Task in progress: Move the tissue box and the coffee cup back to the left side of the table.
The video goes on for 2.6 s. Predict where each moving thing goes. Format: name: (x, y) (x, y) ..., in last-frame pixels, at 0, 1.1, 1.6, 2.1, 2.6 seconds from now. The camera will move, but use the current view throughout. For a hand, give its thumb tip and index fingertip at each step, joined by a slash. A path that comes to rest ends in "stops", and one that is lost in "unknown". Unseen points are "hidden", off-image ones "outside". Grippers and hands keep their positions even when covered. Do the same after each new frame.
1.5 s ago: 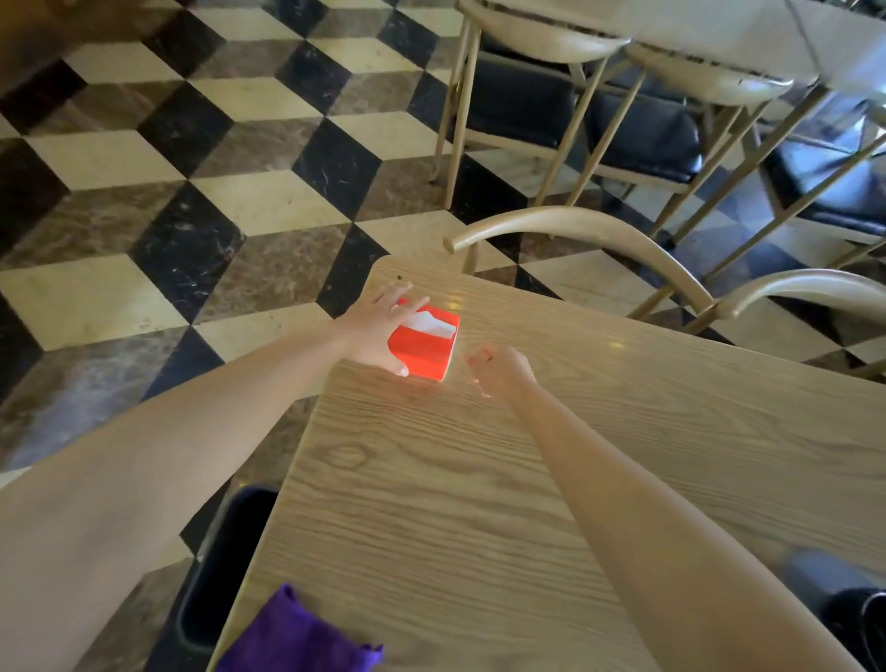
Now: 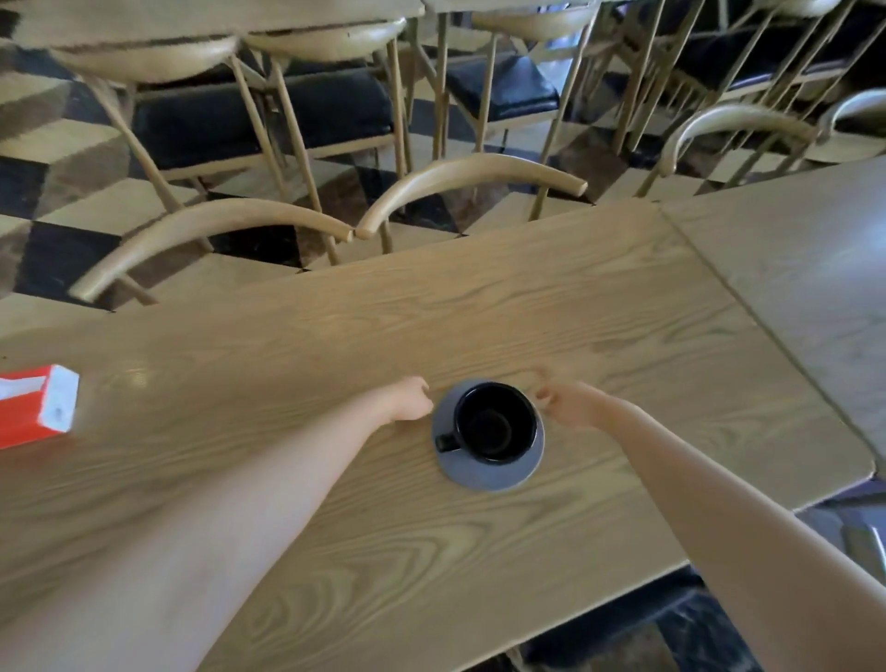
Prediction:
black coffee cup: (494, 423) (428, 400) (227, 359) (193, 360) (185, 360)
gray saucer: (487, 446) (430, 424) (235, 388) (205, 386) (195, 387)
left hand: (430, 403)/(424, 386) (375, 413)/(390, 405) (169, 373)/(188, 370) (130, 363)/(151, 366) (121, 367)/(146, 372)
right hand: (548, 411)/(545, 401) (466, 386)/(455, 390) (270, 353)/(256, 363) (240, 367)/(248, 366) (213, 392)/(221, 340)

